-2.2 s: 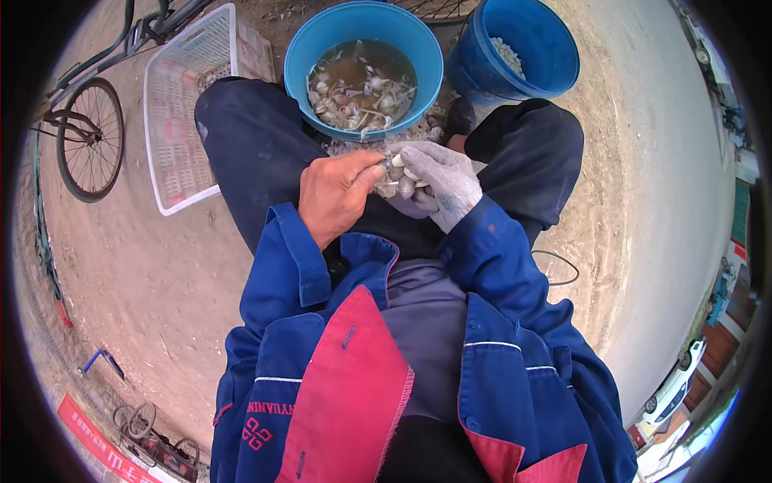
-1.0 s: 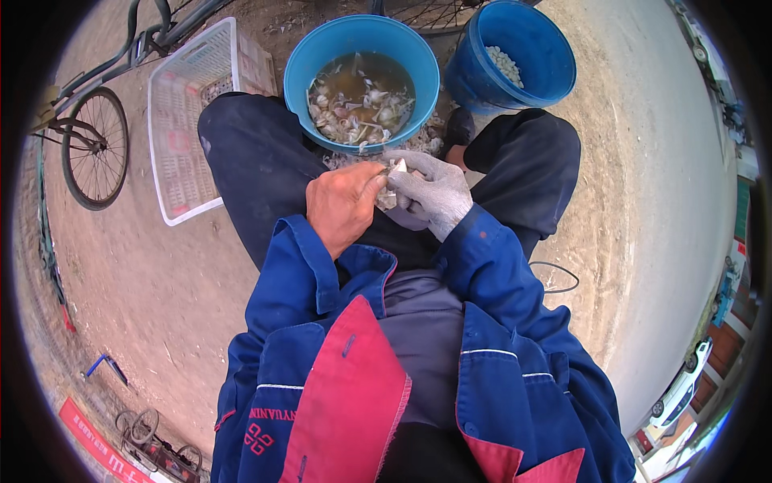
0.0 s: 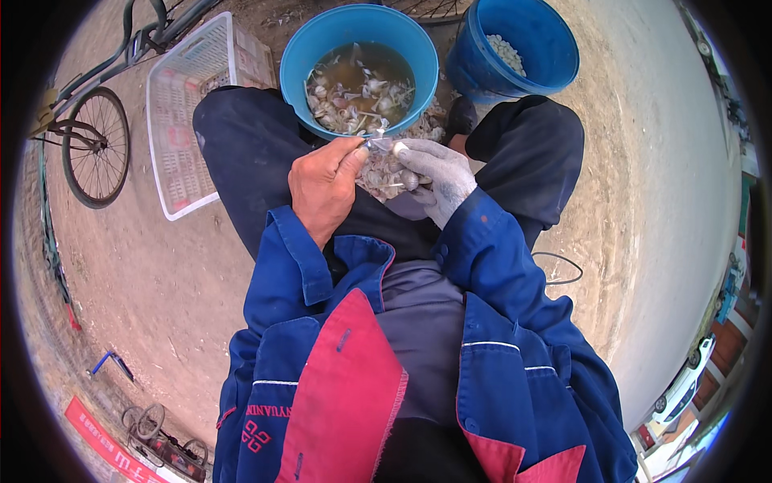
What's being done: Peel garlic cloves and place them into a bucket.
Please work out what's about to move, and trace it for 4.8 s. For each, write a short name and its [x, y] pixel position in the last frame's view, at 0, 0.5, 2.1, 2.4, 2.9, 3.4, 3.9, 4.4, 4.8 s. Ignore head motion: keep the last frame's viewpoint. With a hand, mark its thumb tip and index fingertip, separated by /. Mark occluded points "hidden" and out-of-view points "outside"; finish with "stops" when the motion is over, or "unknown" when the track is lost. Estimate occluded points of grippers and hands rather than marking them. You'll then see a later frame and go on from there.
small metal peeling knife: [368, 144] [375, 168] [397, 164] [388, 154] [383, 142] [389, 136] [399, 148] [398, 157] [401, 157]
handful of garlic cloves: [409, 180] [425, 175] [435, 149] [486, 69] [538, 42] [474, 107] [435, 175] [431, 187] [432, 188]
garlic clove: [398, 149] [412, 137] [425, 107] [475, 32] hidden hidden hidden hidden hidden
garlic clove: hidden hidden hidden hidden hidden [472, 86] [428, 145] [413, 153] [416, 150]
left hand: [362, 152]/[364, 142] [370, 178]/[375, 164] [385, 169]/[389, 162] [379, 158]/[383, 154] [384, 147]/[387, 143] [390, 147]/[392, 140] [400, 163]/[400, 148] [398, 168]/[398, 156] [395, 164]/[401, 160]
right hand: [405, 150]/[394, 145] [425, 139]/[407, 138] [430, 108]/[419, 112] [483, 32]/[475, 37] [542, 18]/[528, 24] [486, 69]/[458, 83] [438, 124]/[413, 141] [423, 143]/[403, 141] [422, 146]/[404, 143]

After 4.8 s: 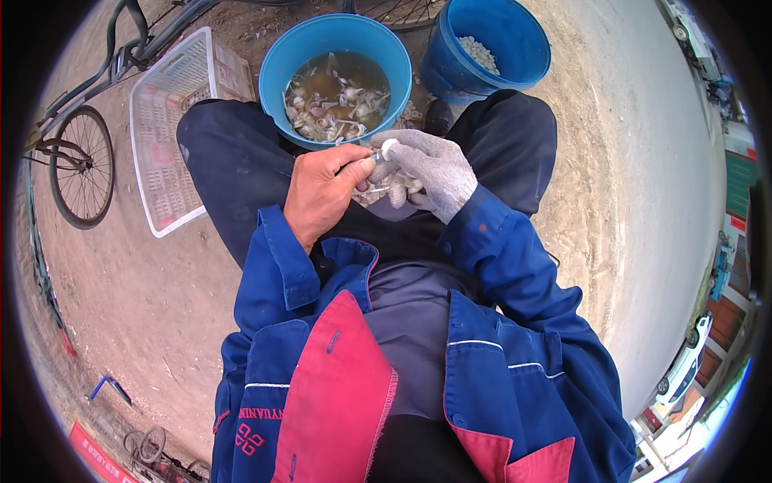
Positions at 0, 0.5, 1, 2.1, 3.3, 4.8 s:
small metal peeling knife: [375, 157] [371, 154] [372, 158] [373, 165] [349, 154] [365, 159]
left hand: [369, 164]/[375, 160] [365, 163]/[369, 154] [367, 168]/[372, 162] [362, 170]/[368, 162] [338, 161]/[341, 156] [360, 165]/[366, 160]
right hand: [394, 144]/[377, 143] [384, 160]/[383, 142] [386, 169]/[385, 143] [384, 173]/[381, 150] [391, 160]/[384, 145] [385, 158]/[377, 149]

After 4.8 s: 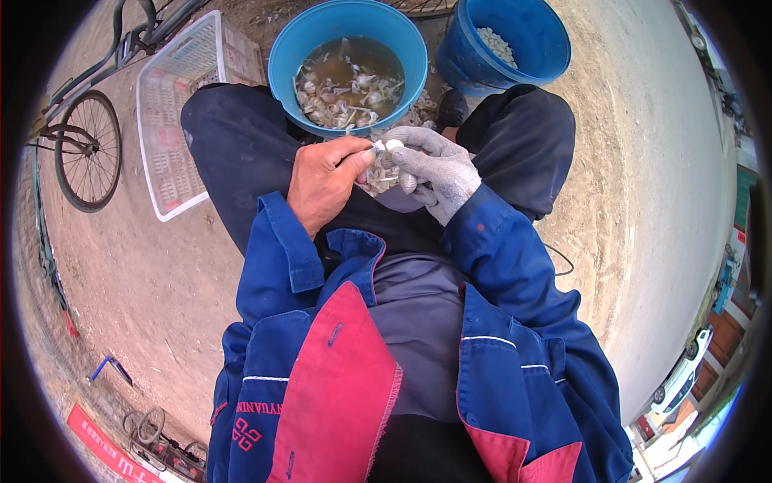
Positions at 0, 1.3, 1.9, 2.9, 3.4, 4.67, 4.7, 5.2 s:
small metal peeling knife: [375, 149] [380, 163] [397, 155] [408, 159] [393, 155] [376, 147] stops
handful of garlic cloves: [408, 181] [425, 171] [428, 174] [425, 176] [421, 185] [534, 52] [537, 50] [498, 55]
garlic clove: [393, 146] [415, 141] [419, 145] [412, 150] [405, 149] [527, 27] [527, 27] hidden
left hand: [369, 154]/[376, 150] [369, 170]/[381, 161] [401, 165]/[394, 148] [400, 164]/[401, 154] [392, 161]/[391, 151] [374, 150]/[369, 146] stops
right hand: [397, 149]/[388, 139] [427, 135]/[410, 130] [434, 134]/[415, 134] [418, 140]/[410, 143] [405, 151]/[396, 148] [531, 23]/[524, 21] [533, 21]/[526, 20] [511, 40]/[490, 33]

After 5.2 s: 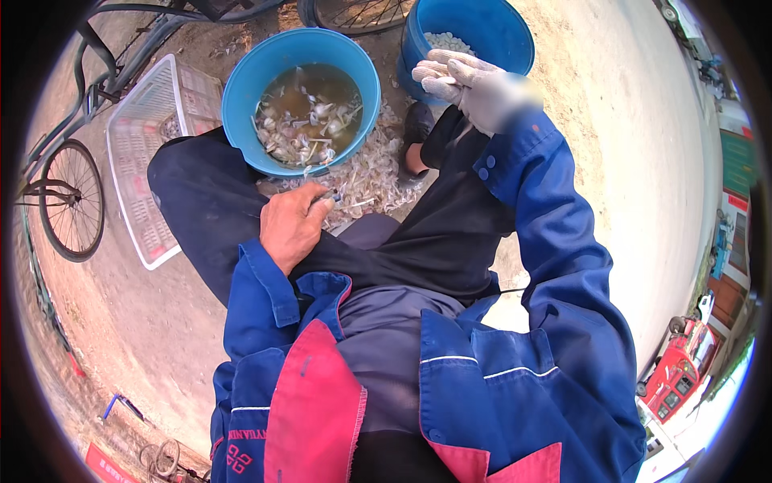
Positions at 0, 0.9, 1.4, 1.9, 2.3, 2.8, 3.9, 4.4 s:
small metal peeling knife: [330, 196] [325, 210] [307, 216] [302, 221] [301, 220] [306, 214] [320, 216] [324, 223]
handful of garlic cloves: [444, 77] [374, 202] hidden hidden hidden hidden hidden hidden
garlic clove: [434, 66] [363, 175] [332, 194] [325, 205] [323, 211] [323, 210] [330, 218] [334, 223]
left hand: [327, 202]/[324, 192] [322, 222]/[320, 206] [305, 230]/[303, 209] [298, 235]/[298, 216] [300, 235]/[300, 218] [302, 228]/[298, 212] [317, 226]/[321, 217] [320, 229]/[326, 221]
right hand: [456, 60]/[434, 53] [363, 176]/[350, 160] [334, 203]/[329, 181] [328, 220]/[318, 193] [326, 229]/[314, 199] [324, 225]/[317, 198] [334, 223]/[322, 206] [339, 224]/[324, 211]

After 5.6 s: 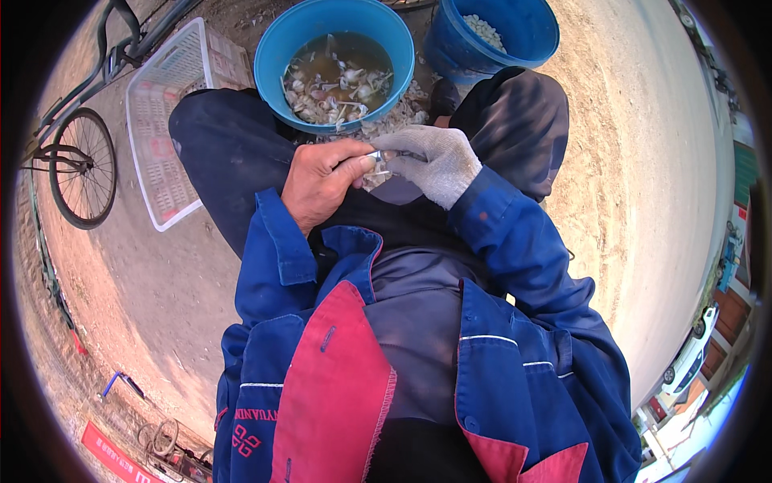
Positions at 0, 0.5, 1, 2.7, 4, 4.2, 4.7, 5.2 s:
small metal peeling knife: [375, 156] [373, 149] [374, 150] [336, 131] [338, 130] [339, 132] [340, 133] [344, 121]
garlic clove: [388, 156] [386, 148] [385, 147] [356, 128] [365, 133] [365, 135] [365, 134] [381, 130]
left hand: [368, 160]/[378, 156] [366, 154]/[375, 147] [369, 155]/[375, 146] [331, 138]/[334, 130] [331, 136]/[337, 132] [332, 137]/[336, 132] [335, 138]/[338, 131] [327, 132]/[333, 125]
right hand: [390, 162]/[378, 143] [385, 156]/[374, 140] [385, 148]/[377, 130] [368, 129]/[365, 117] [369, 135]/[371, 127] [372, 136]/[370, 129] [373, 137]/[372, 129] [385, 132]/[382, 122]

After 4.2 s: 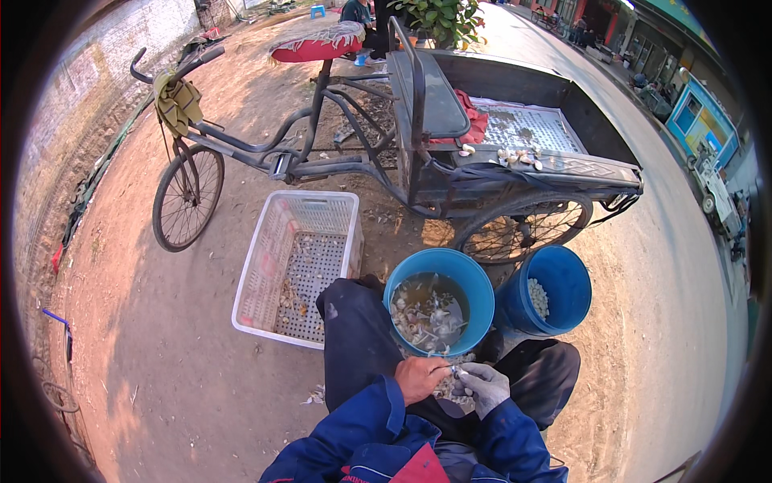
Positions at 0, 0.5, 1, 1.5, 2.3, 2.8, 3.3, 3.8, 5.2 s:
small metal peeling knife: [451, 368] [451, 368] [456, 363] [459, 375] [465, 386] [465, 393] [464, 386] [465, 389] [471, 379]
handful of garlic cloves: hidden hidden hidden [487, 394] [482, 401] [482, 406] hidden hidden [510, 369]
garlic clove: [461, 373] [462, 373] [474, 375] [482, 377] [471, 387] [470, 393] [469, 387] [470, 389] [512, 350]
left hand: [448, 370]/[448, 366] [449, 371]/[448, 366] [446, 366]/[447, 362] [455, 379]/[456, 373] [461, 389]/[463, 383] [462, 393]/[465, 392] [460, 388]/[462, 384] [463, 391]/[463, 388] [465, 380]/[467, 377]
right hand: [465, 375]/[463, 370] [467, 377]/[465, 371] [477, 377]/[475, 370] [486, 380]/[483, 371] [477, 388]/[472, 382] [477, 393]/[470, 387] [473, 390]/[468, 382] [470, 391]/[465, 383] [522, 346]/[513, 343]

